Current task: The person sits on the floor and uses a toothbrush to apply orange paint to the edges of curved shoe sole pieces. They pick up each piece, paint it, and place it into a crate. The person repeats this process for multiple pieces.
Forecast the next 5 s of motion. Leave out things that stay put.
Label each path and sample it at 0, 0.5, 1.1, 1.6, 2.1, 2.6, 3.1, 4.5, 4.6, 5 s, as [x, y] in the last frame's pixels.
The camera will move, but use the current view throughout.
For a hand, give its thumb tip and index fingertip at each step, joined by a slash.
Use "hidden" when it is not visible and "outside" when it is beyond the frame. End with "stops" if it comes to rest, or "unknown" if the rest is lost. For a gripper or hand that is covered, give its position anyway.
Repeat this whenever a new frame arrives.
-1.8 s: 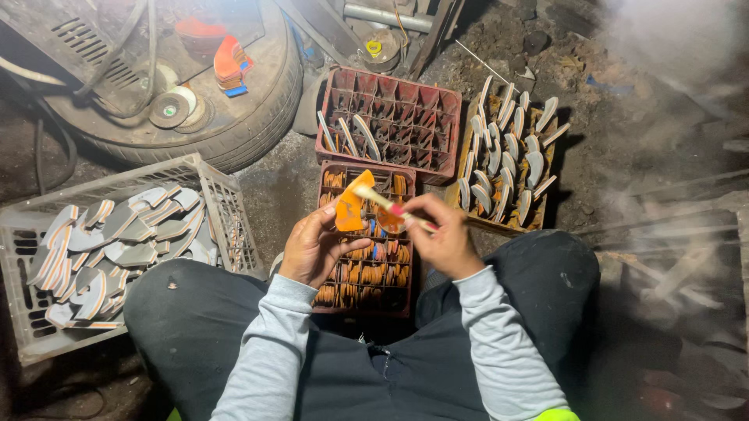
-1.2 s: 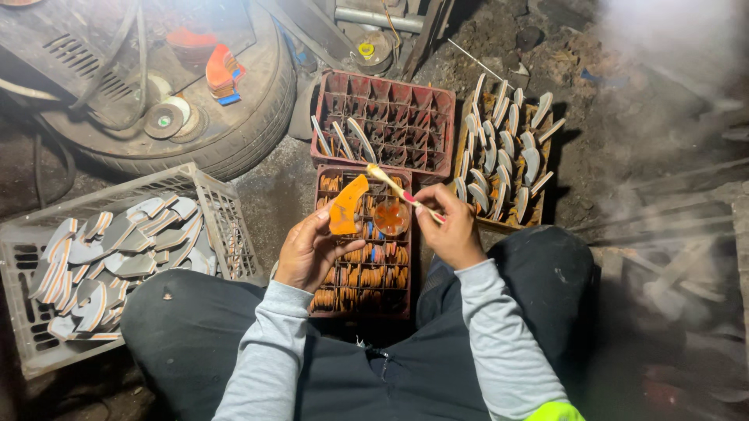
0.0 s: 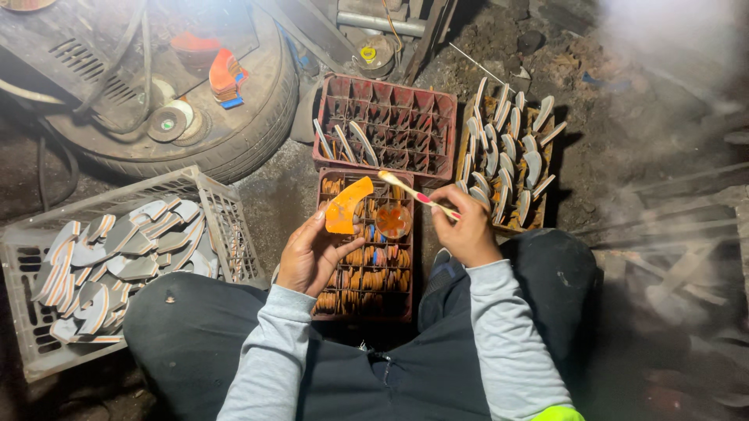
yellow and pink toothbrush: [418, 195] [422, 190] [420, 177] [441, 169] [419, 178] [419, 176] [423, 161] [368, 137] stops
curved orange and grey sole piece: [345, 205] [343, 202] [345, 200] [349, 205] [392, 227] [395, 229] [400, 216] [369, 153] [369, 154] [332, 154]
left hand: [316, 214]/[337, 202] [315, 214]/[335, 196] [320, 216]/[338, 194] [330, 220]/[343, 201] [386, 252]/[379, 227] [390, 255]/[382, 227] [376, 243]/[357, 201] [381, 264]/[364, 233] [383, 262]/[367, 235] [380, 265]/[366, 244]
right hand: [433, 204]/[431, 197] [436, 202]/[433, 195] [436, 199]/[435, 190] [430, 196]/[432, 196] [408, 205]/[403, 193] [411, 208]/[406, 192] [414, 192]/[411, 181] [374, 157]/[373, 144] [374, 158]/[374, 145] [379, 151]/[379, 143]

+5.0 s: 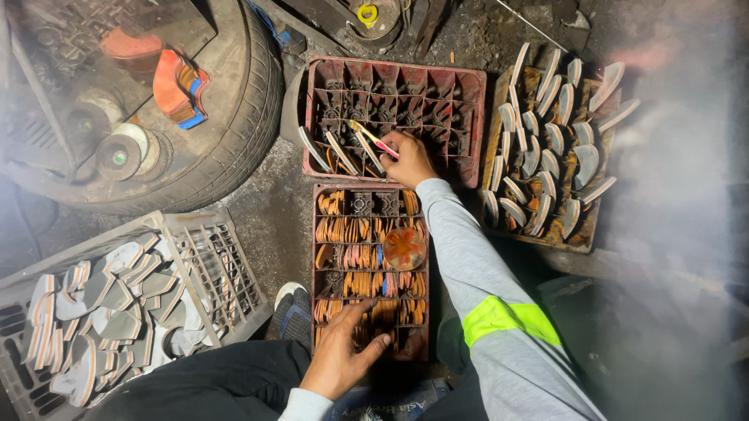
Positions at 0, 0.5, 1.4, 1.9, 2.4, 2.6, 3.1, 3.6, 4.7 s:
yellow and pink toothbrush: [374, 140] [436, 117] [496, 203] [492, 210] [492, 205] [492, 203] [496, 203] [512, 201] [458, 261]
small clear cup of orange liquid: [404, 249] [404, 249] [401, 250] [342, 233] [331, 229] [328, 228] [327, 235] stops
left hand: [385, 339]/[369, 304] [343, 304]/[332, 282] [382, 249]/[372, 243] [321, 237]/[318, 236] [310, 237]/[304, 234] [303, 236]/[302, 233] [333, 245]/[328, 235] [368, 300]/[367, 280] [242, 306]/[234, 287]
right hand: [385, 159]/[385, 148] [422, 120]/[412, 121] [493, 218]/[508, 220] [490, 220]/[494, 211] [490, 218]/[512, 224] [490, 220]/[513, 226] [493, 221]/[506, 216] [507, 217]/[530, 219] [457, 285]/[472, 289]

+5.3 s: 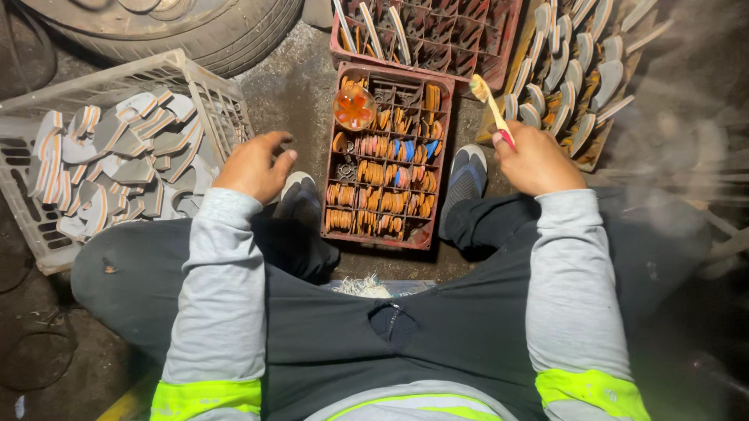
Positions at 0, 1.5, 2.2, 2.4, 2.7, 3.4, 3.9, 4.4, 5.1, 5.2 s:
yellow and pink toothbrush: [494, 111] [486, 114] [478, 113] [480, 112] [475, 112] [472, 106] [495, 88] [458, 129] [388, 183] [412, 152]
curved brown-orange sole piece: hidden hidden hidden hidden hidden hidden [424, 124] [413, 175] [372, 186] [371, 188]
left hand: [292, 152]/[288, 134] [389, 177]/[395, 154] [392, 160]/[396, 155] [393, 162]/[398, 157] [396, 138]/[397, 139] [401, 127]/[396, 129] [400, 125]/[390, 114] [386, 178]/[380, 161] [363, 179]/[367, 171] [354, 182]/[353, 170]
right hand: [499, 136]/[502, 141] [501, 137]/[503, 130] [495, 136]/[497, 122] [495, 135]/[497, 122] [494, 133]/[496, 116] [493, 123]/[496, 115] [506, 110]/[503, 111] [436, 163]/[426, 177] [409, 198]/[406, 185] [430, 170]/[425, 157]

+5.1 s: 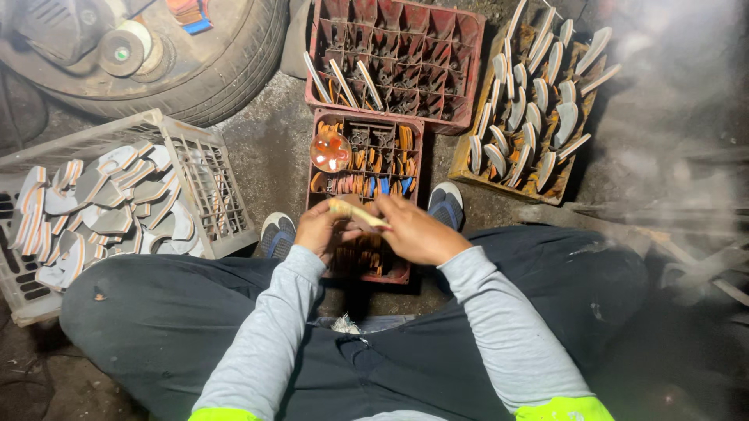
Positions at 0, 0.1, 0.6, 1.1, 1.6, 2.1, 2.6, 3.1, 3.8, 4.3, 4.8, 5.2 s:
yellow and pink toothbrush: [363, 215] [383, 187] [434, 157] [450, 139] [449, 137] [452, 138] [455, 142] [462, 138] [459, 129] [466, 122] [429, 142] [340, 217]
curved brown-orange sole piece: [351, 216] [352, 218] [343, 220] [341, 222] stops
curved brown-orange sole piece: hidden hidden hidden hidden hidden hidden hidden hidden hidden [443, 126] [523, 137] [313, 247]
left hand: [343, 210]/[347, 202] [336, 212]/[336, 201] [332, 216]/[325, 204] [374, 178]/[369, 172] [376, 158]/[367, 157] [446, 305]/[432, 302] [447, 332]/[432, 323] [393, 244]/[390, 240] [403, 165]/[388, 169] [399, 167]/[390, 169] [358, 188]/[363, 187] [325, 204]/[336, 194]
right hand: [383, 229]/[380, 216] [401, 203]/[396, 190] [445, 173]/[445, 160] [464, 159]/[464, 144] [463, 155]/[463, 143] [462, 156]/[463, 146] [462, 157]/[464, 151] [469, 154]/[473, 150] [472, 153]/[472, 140] [475, 144]/[476, 139] [417, 177]/[412, 186] [351, 237]/[361, 224]

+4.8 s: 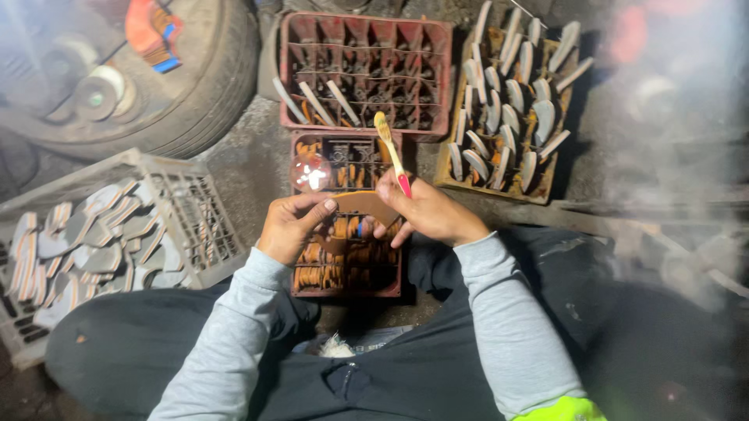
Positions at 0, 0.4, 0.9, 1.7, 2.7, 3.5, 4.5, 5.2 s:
yellow and pink toothbrush: [393, 154] [315, 236] [348, 179] [505, 124] [499, 108] [486, 104] [536, 98] [504, 107]
curved brown-orange sole piece: [364, 205] [219, 305] [298, 259] [339, 236] hidden [381, 205] hidden hidden
curved orange sole piece with hole: hidden hidden hidden hidden hidden [371, 167] [462, 138] [447, 138]
left hand: [330, 205]/[337, 203] [301, 223]/[313, 211] [307, 242]/[306, 233] [316, 245]/[299, 213] [389, 175]/[375, 176] [364, 171]/[338, 170] [391, 175]/[375, 178] [391, 174]/[375, 175]
right hand: [385, 191]/[383, 199] [327, 255]/[336, 241] [361, 201]/[370, 195] [487, 137]/[483, 129] [490, 121]/[487, 110] [484, 126]/[478, 118] [489, 131]/[468, 126] [471, 132]/[451, 125]

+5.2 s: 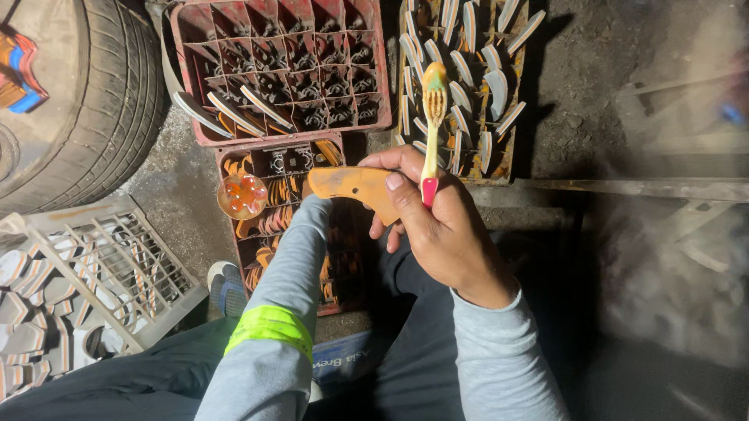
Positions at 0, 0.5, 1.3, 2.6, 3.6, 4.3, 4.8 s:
yellow and pink toothbrush: [432, 138] [419, 141] [419, 132] [443, 117] [473, 115] [451, 110] [306, 230]
curved orange sole piece with hole: [362, 188] [355, 191] [357, 182] [372, 165] [377, 145] [370, 158] [267, 275]
curved orange sole piece: hidden hidden hidden [343, 184] [404, 228] [407, 235] [330, 321]
curved orange sole piece: hidden hidden hidden hidden hidden [332, 191] [266, 311]
left hand: [347, 171]/[332, 173] [407, 166]/[390, 163] [345, 173]/[330, 167] [313, 183]/[323, 198] [344, 184]/[328, 188] [313, 195]/[306, 192] [230, 330]/[241, 301]
right hand: [392, 179]/[366, 167] [383, 183]/[361, 173] [387, 171]/[362, 162] [407, 159]/[379, 148] [417, 140]/[398, 128] [409, 152]/[390, 142] [296, 265]/[281, 258]

